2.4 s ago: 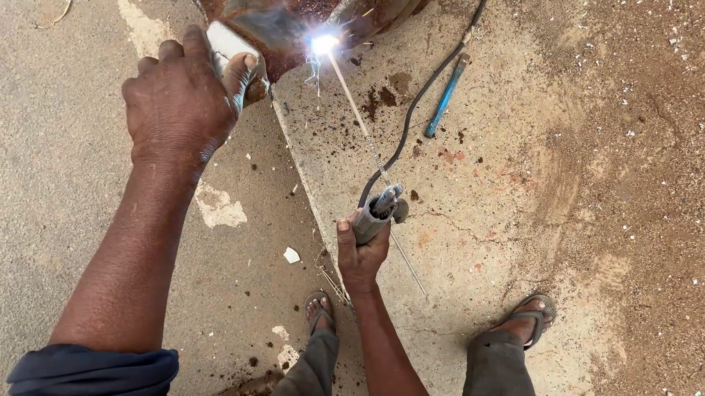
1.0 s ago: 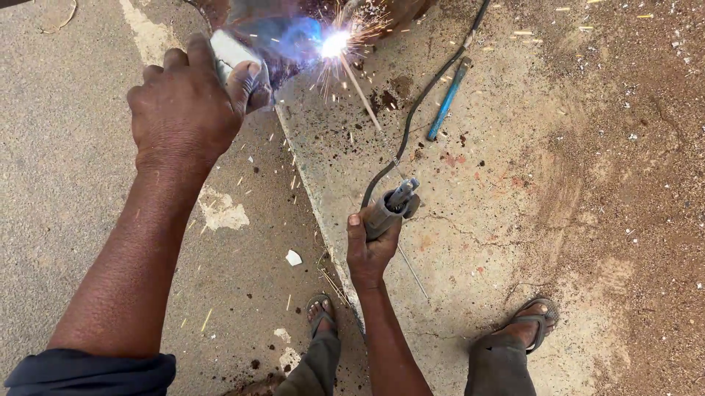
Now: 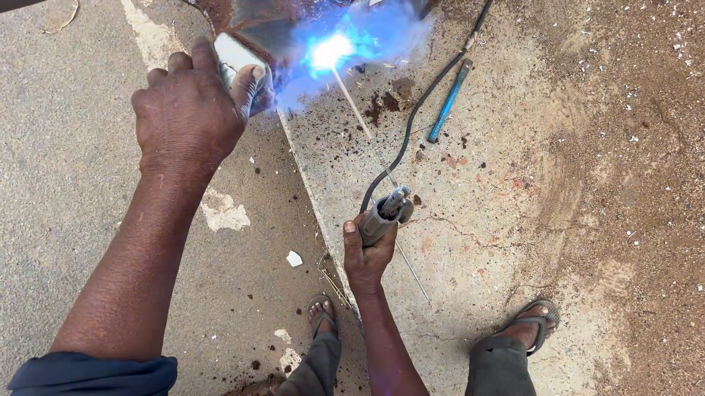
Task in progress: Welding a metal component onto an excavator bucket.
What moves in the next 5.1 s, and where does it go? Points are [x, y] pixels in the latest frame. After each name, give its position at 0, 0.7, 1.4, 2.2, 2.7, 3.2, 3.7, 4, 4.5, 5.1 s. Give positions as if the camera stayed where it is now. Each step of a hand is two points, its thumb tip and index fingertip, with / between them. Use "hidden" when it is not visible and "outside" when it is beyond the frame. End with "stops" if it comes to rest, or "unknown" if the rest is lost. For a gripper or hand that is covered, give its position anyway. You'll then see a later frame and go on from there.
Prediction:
grey welding electrode holder with rod: [381, 219] [388, 209] [381, 214] [379, 212] [381, 206] [378, 207] [380, 205] [383, 202] stops
right hand: [350, 224]/[370, 212] [357, 213]/[378, 203] [350, 218]/[369, 208] [349, 217]/[366, 209] [351, 209]/[367, 202] stops

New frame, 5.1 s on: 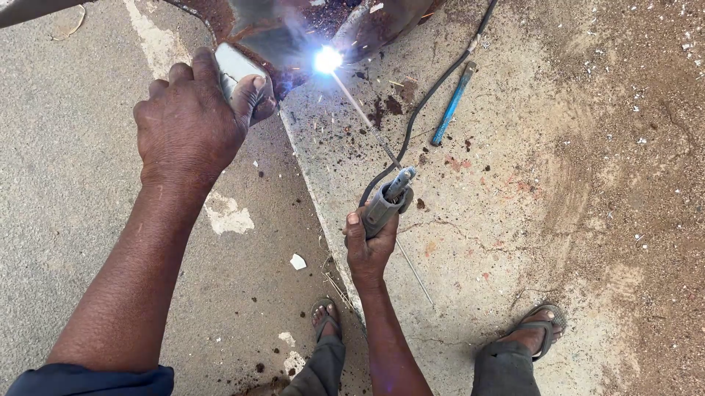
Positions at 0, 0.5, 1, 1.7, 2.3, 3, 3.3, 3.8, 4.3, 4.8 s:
grey welding electrode holder with rod: [384, 205] [382, 204] [381, 204] [383, 196] [379, 197] [376, 198] [377, 197] [382, 192] [381, 188] [383, 184]
right hand: [353, 216]/[371, 205] [351, 215]/[370, 202] [350, 216]/[368, 205] [350, 206]/[366, 198] [347, 208]/[365, 198] [344, 210]/[361, 199] [345, 209]/[364, 197] [349, 206]/[369, 197] [349, 202]/[366, 196] [351, 196]/[371, 189]

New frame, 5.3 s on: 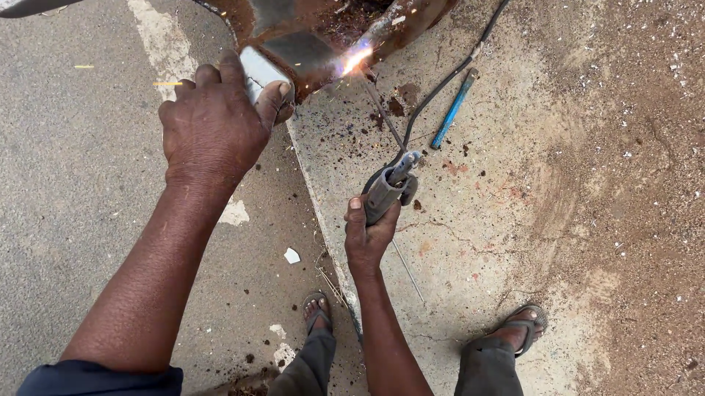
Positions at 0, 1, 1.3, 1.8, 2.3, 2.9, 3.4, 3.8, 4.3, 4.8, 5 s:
grey welding electrode holder with rod: [387, 190] [384, 189] [386, 186] [386, 187] [385, 191] [387, 185] [387, 181] [389, 177] [389, 174] [392, 166] [392, 163]
left hand: [276, 91]/[222, 55] [277, 92]/[222, 54] [279, 90]/[223, 55] [282, 93]/[222, 55] [285, 99]/[228, 67] [283, 100]/[225, 63] [284, 96]/[225, 61] [287, 95]/[230, 60] [289, 95]/[230, 58] [290, 88]/[232, 51] [290, 88]/[231, 49]
right hand: [355, 200]/[371, 197] [354, 199]/[371, 194] [357, 195]/[376, 189] [356, 198]/[374, 190] [355, 201]/[372, 198] [357, 194]/[374, 190] [356, 195]/[377, 187] [357, 191]/[378, 183] [358, 190]/[380, 182] [358, 185]/[382, 176] [360, 180]/[385, 173]

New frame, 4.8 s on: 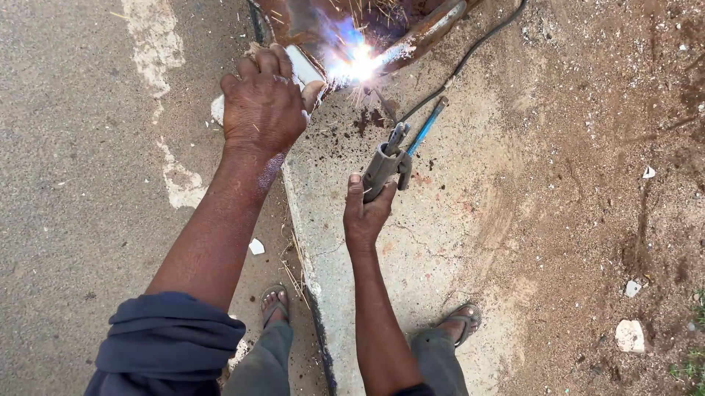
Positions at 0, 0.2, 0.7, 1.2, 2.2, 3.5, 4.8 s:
grey welding electrode holder with rod: [384, 166] [385, 164] [382, 166] [384, 163] [384, 161] [394, 145] [413, 184]
left hand: [316, 88]/[271, 48] [317, 88]/[271, 46] [317, 84]/[270, 45] [318, 83]/[271, 43] [317, 86]/[271, 45] [314, 80]/[267, 47] [309, 138]/[283, 123]
right hand: [355, 178]/[374, 174] [358, 174]/[377, 172] [356, 176]/[371, 178] [356, 174]/[372, 176] [357, 173]/[373, 173] [371, 165]/[387, 159] [399, 189]/[407, 182]

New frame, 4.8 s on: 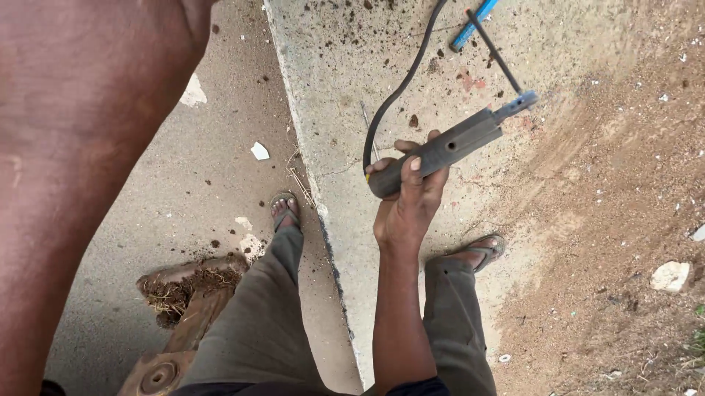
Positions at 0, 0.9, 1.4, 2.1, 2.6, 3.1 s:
grey welding electrode holder with rod: [446, 147] [455, 133] [452, 111] [425, 130] [413, 132] [416, 129]
left hand: [287, 42]/[244, 12] [184, 99]/[141, 92] unknown
right hand: [421, 161]/[438, 137] [401, 171]/[422, 131] [380, 172]/[411, 116] [374, 179]/[401, 149] [364, 184]/[394, 151] [368, 183]/[397, 148]

